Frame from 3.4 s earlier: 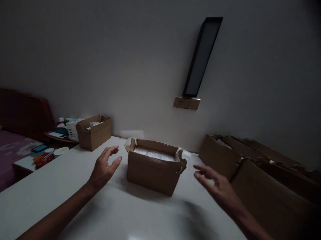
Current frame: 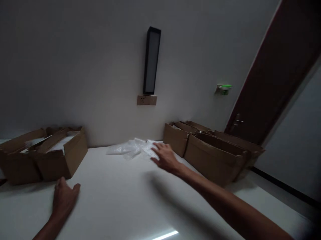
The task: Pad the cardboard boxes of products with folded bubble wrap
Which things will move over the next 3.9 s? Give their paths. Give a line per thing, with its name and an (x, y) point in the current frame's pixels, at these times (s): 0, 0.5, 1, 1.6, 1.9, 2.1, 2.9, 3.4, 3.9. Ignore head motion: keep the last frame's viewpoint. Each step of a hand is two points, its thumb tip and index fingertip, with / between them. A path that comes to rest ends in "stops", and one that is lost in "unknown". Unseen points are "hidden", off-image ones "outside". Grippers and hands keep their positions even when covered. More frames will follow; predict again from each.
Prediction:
cardboard box with red snack packets: (213, 159) (186, 186) (152, 220) (125, 185) (125, 172) stops
long bubble wrap sheet: (153, 149) (153, 149) (153, 149) (153, 149) (153, 149) (157, 153) (171, 204) (167, 196) (165, 186)
left hand: (76, 181)/(72, 176) (121, 210)/(115, 190) outside (114, 216)/(102, 202) (114, 198)/(104, 189) (114, 198)/(104, 190) (113, 216)/(100, 200) outside/(161, 210) (160, 207)/(153, 190)

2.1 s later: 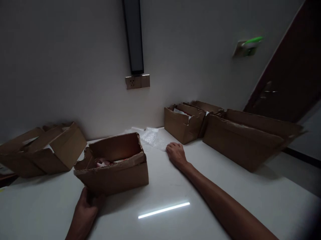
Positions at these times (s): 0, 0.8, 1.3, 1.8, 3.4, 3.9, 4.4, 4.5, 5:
cardboard box with red snack packets: (114, 167) (115, 167) (115, 167) (115, 167) (115, 167) (115, 167) (115, 167) (114, 167) (104, 168)
long bubble wrap sheet: (156, 141) (163, 201) (161, 193) (161, 180) stops
bubble wrap sheet: (148, 133) (148, 133) (148, 133) (148, 133) (148, 133) (151, 135) (142, 125) (147, 120) (167, 165)
left hand: (103, 192)/(96, 183) (99, 210)/(91, 193) outside/(150, 204) (150, 201)/(145, 182) unknown
right hand: (168, 150)/(166, 151) outside outside (164, 218)/(158, 212) (144, 143)/(140, 140) (142, 127)/(144, 124) (142, 122)/(144, 122) (146, 118)/(147, 120) (178, 170)/(183, 182)

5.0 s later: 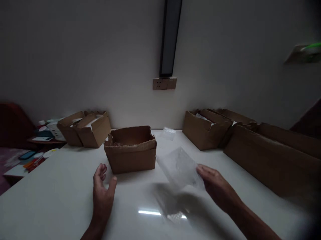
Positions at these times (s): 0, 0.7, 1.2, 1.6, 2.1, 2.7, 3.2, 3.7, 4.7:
bubble wrap sheet: (180, 168) (140, 225) (139, 213) (140, 205) (137, 209) (141, 219) (148, 213) (148, 164) (127, 143)
left hand: (117, 174)/(106, 164) outside/(132, 239) (125, 229)/(132, 228) (131, 229)/(137, 210) (133, 222)/(137, 206) (135, 227)/(126, 199) (144, 231)/(145, 202) (106, 156)/(103, 139) (107, 166)/(114, 159)
right hand: (193, 166)/(195, 178) (158, 226)/(154, 228) outside/(149, 223) (152, 228)/(147, 223) (152, 234)/(143, 224) (148, 228)/(146, 230) unknown

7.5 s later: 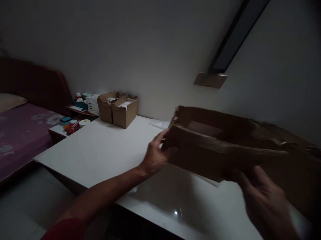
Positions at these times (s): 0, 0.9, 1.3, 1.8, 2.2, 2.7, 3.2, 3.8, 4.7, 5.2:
cardboard box with red snack packets: (213, 147) (100, 134) (92, 119) (91, 124) stops
cardboard box with white snack packets: (239, 137) (239, 137) (239, 137) (239, 137) (239, 137) (239, 137) (219, 146) (190, 162) (176, 148) (182, 150)
long bubble wrap sheet: (199, 163) (199, 163) (199, 163) (199, 163) (199, 163) (199, 163) (199, 163) (199, 163) (252, 176) outside
left hand: (172, 144)/(169, 128) (87, 146)/(81, 139) (89, 136)/(80, 130) unknown
right hand: (224, 160)/(221, 158) (120, 132)/(121, 126) (106, 126)/(110, 118) (109, 150)/(110, 150) (182, 165)/(180, 164) (245, 139)/(249, 133) (226, 140)/(223, 142) (218, 182)/(215, 166) (262, 168)/(246, 168) (266, 203)/(262, 208)

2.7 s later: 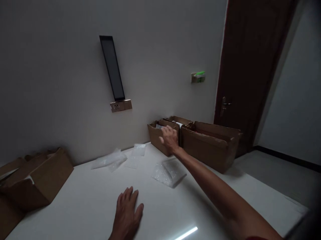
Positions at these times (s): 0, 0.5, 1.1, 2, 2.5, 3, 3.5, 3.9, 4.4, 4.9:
cardboard box with white snack packets: (162, 137) (150, 154) (128, 193) (110, 186) (101, 194) stops
long bubble wrap sheet: (170, 173) (170, 173) (170, 173) (168, 167) (182, 227) outside (166, 233) outside outside (154, 239)
left hand: (138, 205)/(137, 192) (126, 195)/(119, 184) outside/(88, 228) (91, 220)/(81, 211) outside outside outside/(144, 230) outside outside outside
right hand: (160, 138)/(159, 132) (146, 148)/(146, 151) (152, 198)/(148, 179) (168, 159)/(166, 164) (166, 202)/(170, 206) (183, 194)/(179, 191) outside outside outside outside

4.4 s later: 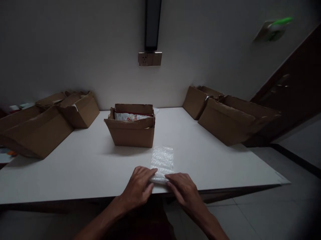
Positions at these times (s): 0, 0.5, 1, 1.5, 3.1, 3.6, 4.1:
cardboard box with white snack packets: (132, 126) (132, 126) (132, 126) (132, 123) (149, 117) (140, 112) (106, 124)
long bubble wrap sheet: (161, 165) (159, 162) (157, 178) (150, 104) (136, 104) stops
left hand: (151, 183)/(157, 170) (146, 169)/(141, 157) (150, 174)/(147, 157) (116, 132)/(122, 129) (131, 128)/(126, 116) (123, 128)/(114, 113) (90, 148)/(79, 136)
right hand: (170, 181)/(165, 177) (166, 171)/(162, 166) (161, 179)/(161, 169) (150, 107)/(153, 109) unknown

